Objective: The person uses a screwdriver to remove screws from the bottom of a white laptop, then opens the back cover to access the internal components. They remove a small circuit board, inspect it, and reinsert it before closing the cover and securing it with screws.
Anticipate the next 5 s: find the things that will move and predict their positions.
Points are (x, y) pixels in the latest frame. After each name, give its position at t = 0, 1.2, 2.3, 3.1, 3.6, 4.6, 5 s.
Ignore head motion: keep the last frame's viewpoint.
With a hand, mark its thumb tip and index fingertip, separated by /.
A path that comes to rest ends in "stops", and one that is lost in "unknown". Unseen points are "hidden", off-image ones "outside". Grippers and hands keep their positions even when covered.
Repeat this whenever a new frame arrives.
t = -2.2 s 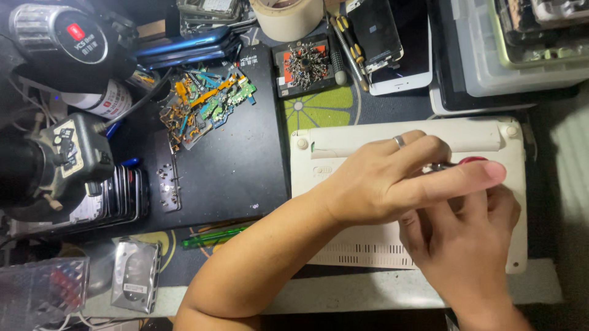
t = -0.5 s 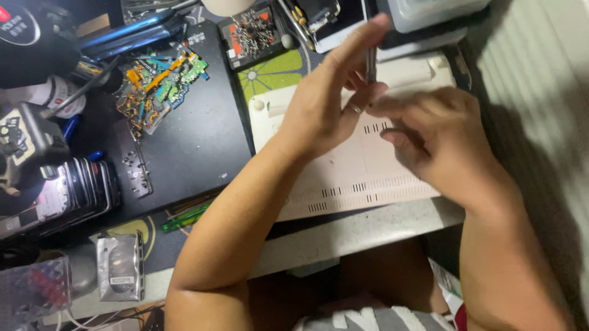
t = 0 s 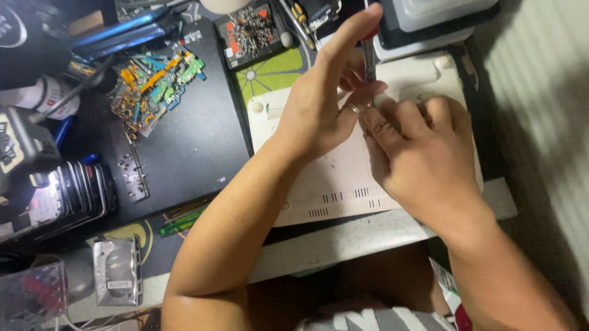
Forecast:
silver screwdriver with red cap: (369, 57) (400, 99) (388, 88) (381, 90) (381, 83) (372, 95) (362, 88)
left hand: (382, 90)/(361, 17) (396, 110)/(413, 62) (400, 106)/(416, 57) (397, 103)/(409, 47) (394, 98)/(399, 44) (374, 100)/(371, 63) (371, 105)/(367, 53)
right hand: (371, 138)/(363, 110) (360, 158)/(369, 125) (361, 154)/(370, 125) (362, 155)/(370, 130) (356, 156)/(364, 123) (352, 162)/(358, 128) (354, 155)/(365, 132)

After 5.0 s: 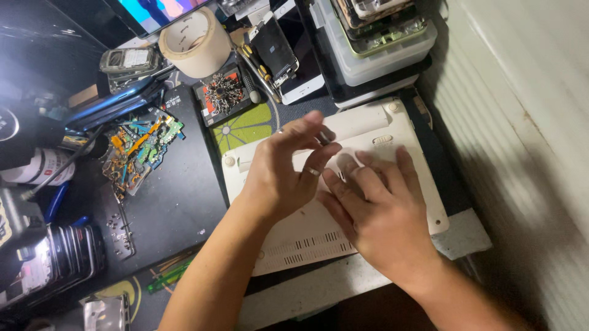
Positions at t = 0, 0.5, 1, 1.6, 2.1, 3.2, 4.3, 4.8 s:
silver screwdriver with red cap: (323, 137) (322, 134) (324, 136) (325, 141) hidden (186, 173) (217, 180) (220, 177)
left hand: (335, 150)/(321, 108) (338, 150)/(337, 119) (340, 147)/(313, 116) (339, 141)/(321, 123) (339, 148)/(332, 132) (209, 183)/(192, 151) (225, 185)/(215, 177) (226, 185)/(217, 178)
right hand: (326, 197)/(332, 175) (342, 213)/(352, 215) (336, 251)/(344, 217) (330, 253)/(338, 214) (335, 248)/(339, 213) (322, 155)/(337, 154) unknown

